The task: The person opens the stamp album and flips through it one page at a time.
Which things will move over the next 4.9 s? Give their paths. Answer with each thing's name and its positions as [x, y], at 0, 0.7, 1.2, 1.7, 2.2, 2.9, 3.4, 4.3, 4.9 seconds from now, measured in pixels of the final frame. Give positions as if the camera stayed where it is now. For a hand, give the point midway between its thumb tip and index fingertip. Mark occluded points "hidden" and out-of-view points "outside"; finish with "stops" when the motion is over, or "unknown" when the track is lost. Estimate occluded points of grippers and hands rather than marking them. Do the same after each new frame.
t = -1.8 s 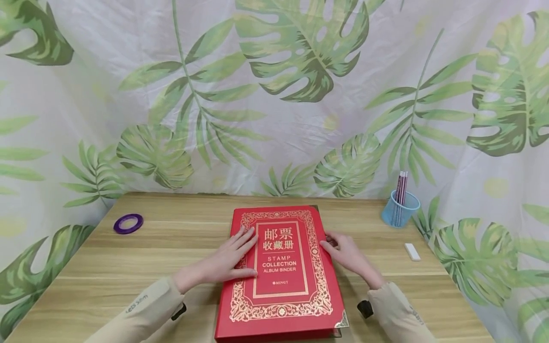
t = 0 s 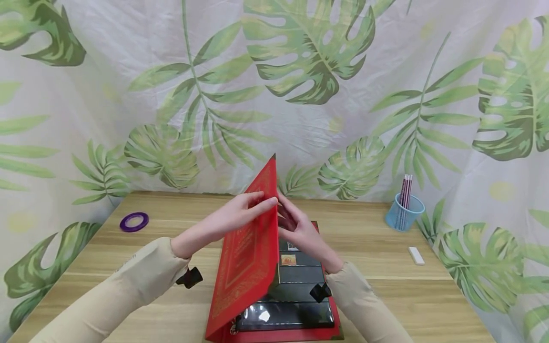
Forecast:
red stamp album: [270, 272] [267, 272] [257, 271] [240, 269] [233, 270] [234, 273] [244, 274] stops
left hand: [265, 200] [245, 194] [206, 190] [158, 192] [138, 200] [126, 234] [138, 254] [160, 267] [206, 262]
right hand: [262, 208] [272, 221] [294, 231] [296, 240] [297, 243] [309, 243] unknown

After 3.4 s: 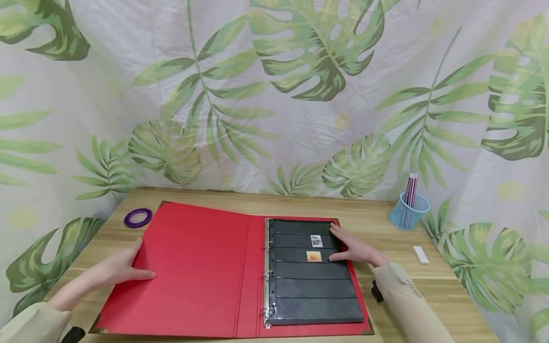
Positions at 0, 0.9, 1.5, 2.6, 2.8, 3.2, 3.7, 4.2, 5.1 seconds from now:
left hand: [142, 251] [163, 264] [210, 260] [219, 263] unknown

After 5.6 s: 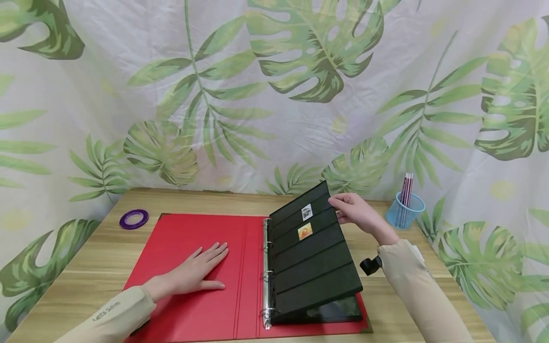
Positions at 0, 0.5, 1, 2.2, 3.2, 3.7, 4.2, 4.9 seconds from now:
left hand: [219, 265] [228, 246] [271, 214] [227, 194] [185, 223] [181, 239] [190, 247] [210, 261]
right hand: [321, 205] [304, 194] [292, 192] [280, 214] [314, 238] stops

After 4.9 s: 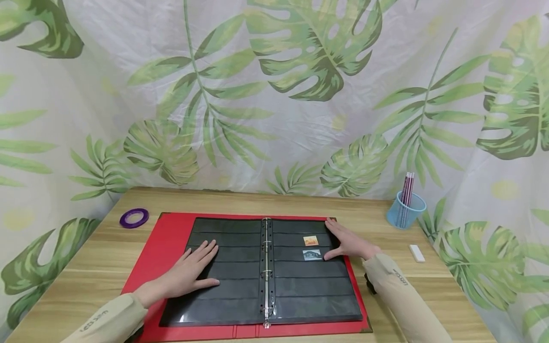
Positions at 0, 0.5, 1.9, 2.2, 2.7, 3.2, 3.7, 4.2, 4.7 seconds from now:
right hand: [314, 237] [313, 238] [327, 232] [323, 218] [316, 205] [309, 202] [298, 196] [282, 190] [270, 202]

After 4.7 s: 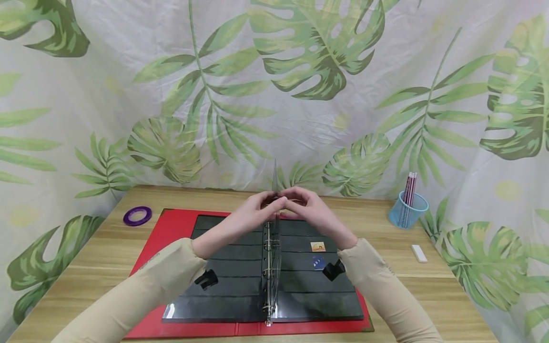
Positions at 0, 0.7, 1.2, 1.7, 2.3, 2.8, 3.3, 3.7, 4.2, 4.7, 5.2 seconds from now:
left hand: [272, 195] [217, 198] [190, 217] [180, 231] [186, 245] [202, 255] unknown
right hand: [271, 199] [287, 216] [313, 225] [318, 233] stops

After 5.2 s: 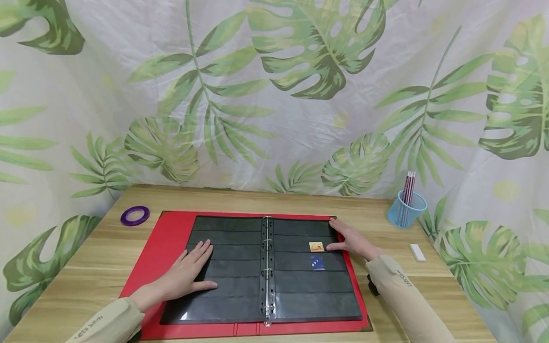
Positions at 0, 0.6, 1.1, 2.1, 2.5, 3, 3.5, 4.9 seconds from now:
right hand: [317, 233] [316, 234] [318, 231] [323, 205] [318, 196] [310, 189] [296, 181] [267, 194]

